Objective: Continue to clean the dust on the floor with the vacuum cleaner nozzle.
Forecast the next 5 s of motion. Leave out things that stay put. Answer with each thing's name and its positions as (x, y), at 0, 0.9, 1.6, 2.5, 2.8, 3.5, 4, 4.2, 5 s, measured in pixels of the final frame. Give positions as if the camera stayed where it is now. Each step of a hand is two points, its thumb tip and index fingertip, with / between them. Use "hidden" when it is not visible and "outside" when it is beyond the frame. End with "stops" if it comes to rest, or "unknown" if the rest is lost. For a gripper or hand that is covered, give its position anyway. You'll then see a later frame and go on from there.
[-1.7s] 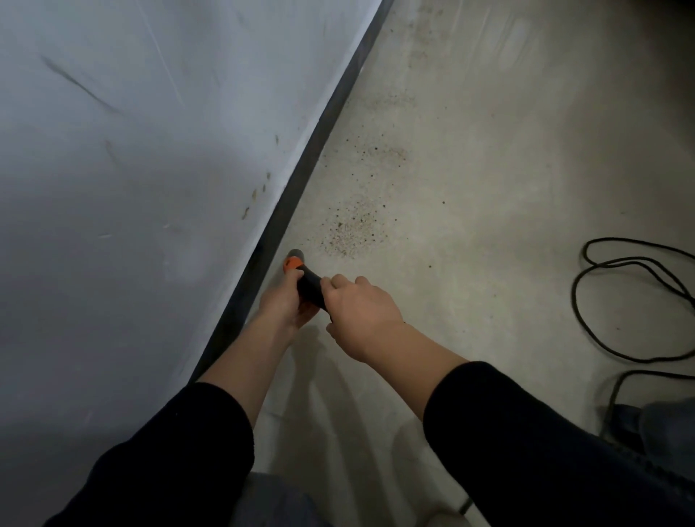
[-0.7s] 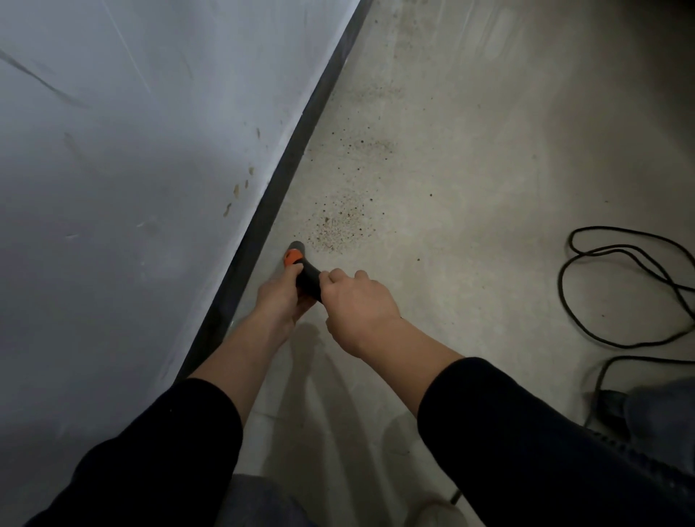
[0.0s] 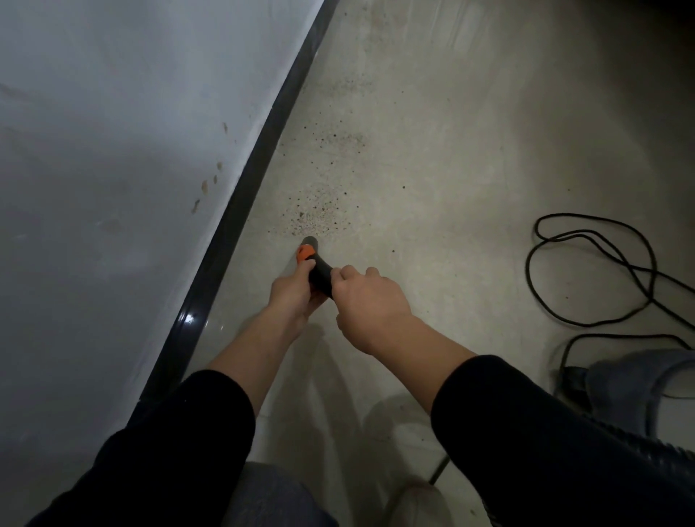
black and orange vacuum nozzle with ribbed hose: (319, 272) (355, 259) (310, 260) (276, 259) (268, 254) (272, 255) (307, 256) (319, 255) (374, 253)
left hand: (313, 263)/(315, 271) (349, 249)/(349, 264) (303, 251)/(303, 263) (269, 251)/(273, 260) (261, 247)/(266, 254) (266, 246)/(271, 252) (302, 248)/(303, 256) (314, 245)/(314, 255) (368, 244)/(369, 261)
right hand: (346, 305)/(337, 267) (378, 293)/(370, 266) (332, 288)/(326, 256) (302, 287)/(292, 253) (294, 284)/(283, 247) (300, 284)/(291, 247) (331, 287)/(326, 252) (340, 283)/(337, 250) (385, 289)/(381, 267)

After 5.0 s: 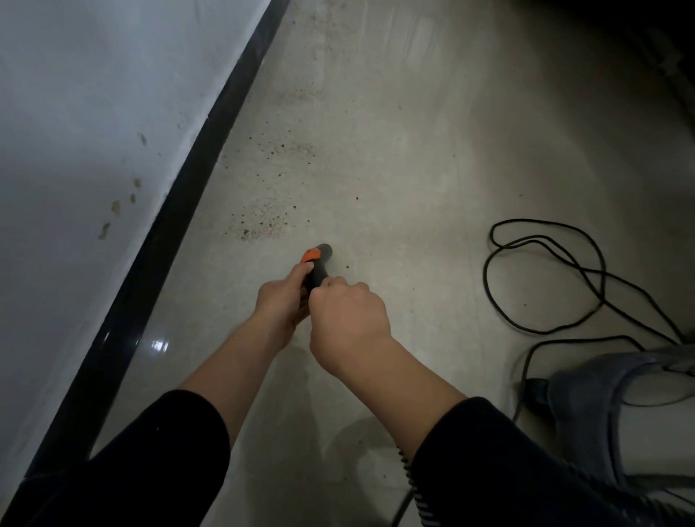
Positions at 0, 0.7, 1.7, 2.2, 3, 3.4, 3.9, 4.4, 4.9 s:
black and orange vacuum nozzle with ribbed hose: (317, 274) (346, 276) (311, 245) (303, 232) (246, 236) (215, 230) (238, 227) (278, 227) (309, 224)
left hand: (312, 264)/(315, 282) (342, 268)/(344, 289) (303, 234)/(299, 256) (296, 224)/(298, 238) (237, 228)/(245, 243) (207, 224)/(212, 241) (231, 222)/(240, 232) (270, 221)/(277, 231) (302, 219)/(311, 229)
right hand: (327, 317)/(324, 291) (350, 318)/(346, 277) (318, 263)/(324, 225) (318, 254)/(317, 230) (262, 258)/(258, 230) (232, 250)/(225, 221) (251, 250)/(245, 214) (287, 248)/(285, 221) (319, 245)/(322, 227)

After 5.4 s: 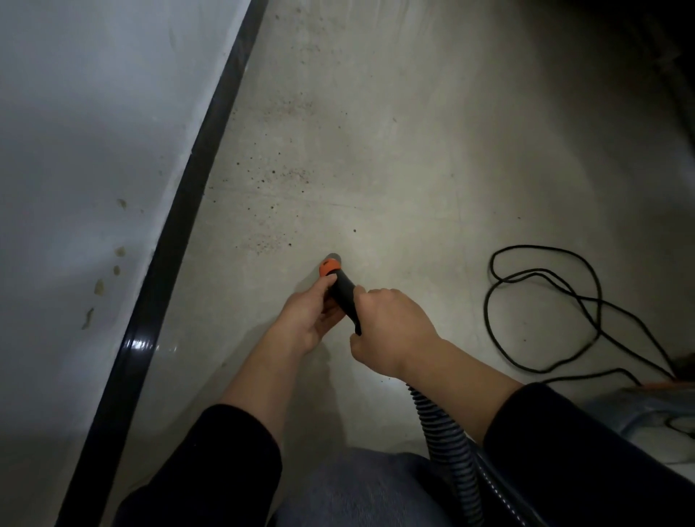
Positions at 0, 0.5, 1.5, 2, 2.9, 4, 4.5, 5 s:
black and orange vacuum nozzle with ribbed hose: (342, 289) (348, 265) (302, 272) (263, 277) (234, 261) (301, 257) (279, 252) (241, 257)
left hand: (338, 278)/(342, 287) (346, 255)/(350, 263) (301, 258)/(308, 267) (261, 265)/(268, 273) (229, 247)/(236, 259) (297, 243)/(301, 253) (276, 239)/(281, 251) (236, 244)/(244, 256)
right hand: (358, 324)/(357, 305) (358, 293)/(360, 271) (314, 303)/(312, 278) (277, 310)/(270, 276) (247, 287)/(239, 257) (312, 284)/(310, 261) (290, 279)/(286, 253) (256, 284)/(248, 257)

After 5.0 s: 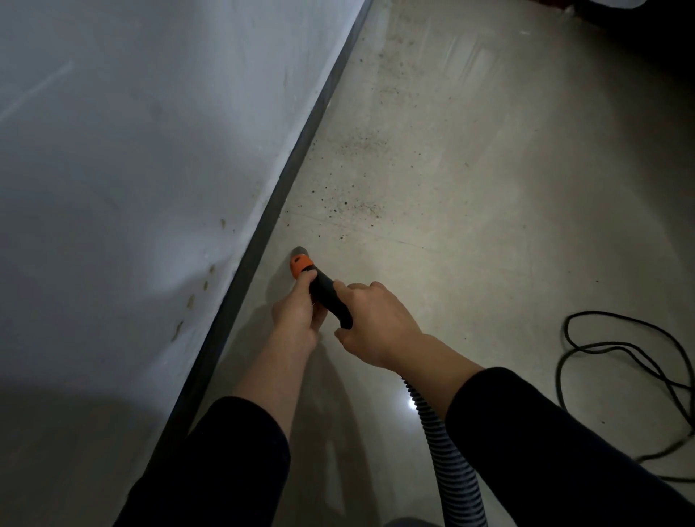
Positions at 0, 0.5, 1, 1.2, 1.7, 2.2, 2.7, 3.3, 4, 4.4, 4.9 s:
black and orange vacuum nozzle with ribbed hose: (321, 288) (294, 297) (296, 268) (297, 261) (311, 260) (353, 264) (392, 271) (433, 273) (378, 249) (342, 233) (320, 222)
left hand: (316, 273)/(318, 284) (288, 275)/(295, 290) (291, 256)/(297, 265) (294, 249)/(296, 258) (306, 250)/(306, 255) (348, 252)/(347, 260) (388, 256)/(383, 267) (430, 258)/(424, 272) (374, 239)/(369, 249) (339, 227)/(336, 236) (318, 216)/(316, 230)
right hand: (339, 320)/(333, 290) (320, 332)/(306, 303) (316, 297)/(307, 266) (317, 290)/(310, 257) (322, 295)/(320, 246) (363, 296)/(363, 259) (406, 304)/(406, 276) (442, 303)/(447, 278) (392, 276)/(391, 254) (362, 262)/(358, 242) (342, 246)/(334, 224)

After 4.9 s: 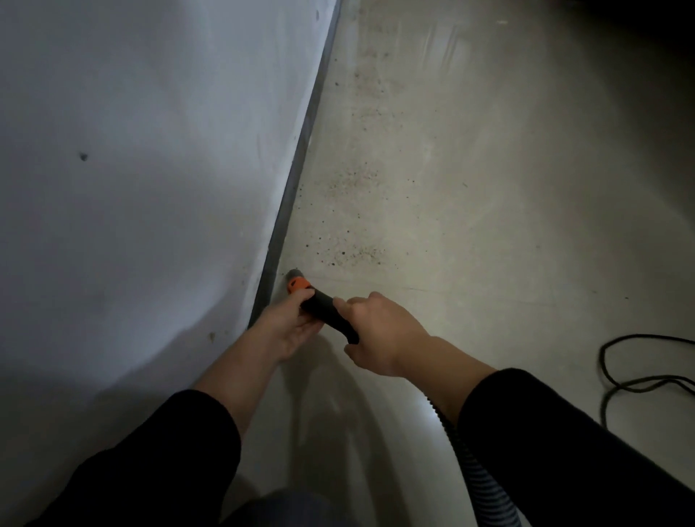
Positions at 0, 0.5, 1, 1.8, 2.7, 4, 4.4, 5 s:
black and orange vacuum nozzle with ribbed hose: (319, 304) (325, 297) (380, 294) (410, 290) (352, 286) (349, 272) (381, 276) (429, 282)
left hand: (316, 295)/(316, 304) (320, 287)/(321, 295) (376, 282)/(375, 292) (407, 278)/(404, 287) (346, 273)/(344, 283) (345, 259)/(340, 272) (377, 265)/(372, 279) (425, 270)/(418, 285)
right hand: (348, 337)/(335, 309) (350, 325)/(339, 298) (402, 326)/(393, 300) (429, 321)/(426, 301) (370, 316)/(364, 286) (365, 299)/(361, 271) (396, 310)/(394, 283) (444, 316)/(446, 296)

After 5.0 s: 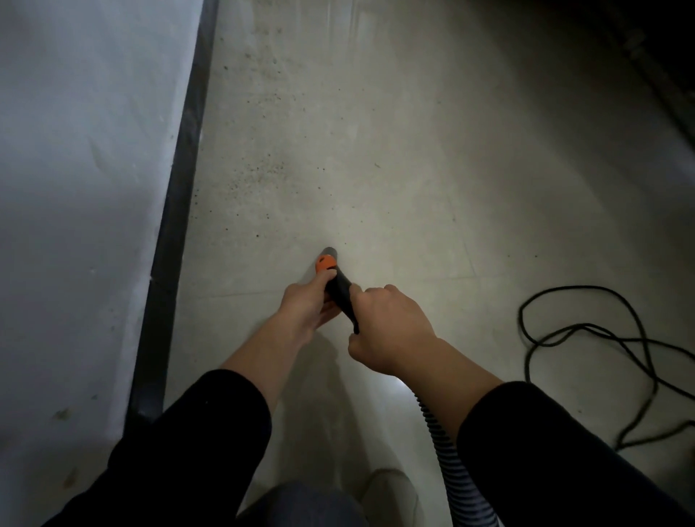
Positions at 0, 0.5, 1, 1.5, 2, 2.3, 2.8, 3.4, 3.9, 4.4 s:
black and orange vacuum nozzle with ribbed hose: (338, 285) (349, 271) (346, 252) (303, 261) (276, 263) (250, 261) (222, 263) (202, 258) (251, 248) (287, 247)
left hand: (334, 271)/(333, 286) (344, 258)/(345, 273) (340, 243)/(340, 259) (298, 248)/(302, 263) (269, 249)/(270, 267) (241, 248)/(243, 267) (213, 254)/(217, 271) (195, 251)/(202, 264) (243, 241)/(244, 259) (281, 241)/(284, 255)
right hand: (352, 324)/(353, 300) (364, 307)/(363, 284) (372, 276)/(365, 258) (328, 287)/(322, 269) (298, 285)/(291, 264) (271, 282)/(262, 261) (242, 286)/(230, 259) (226, 279)/(212, 251) (273, 272)/(261, 244) (306, 274)/(299, 244)

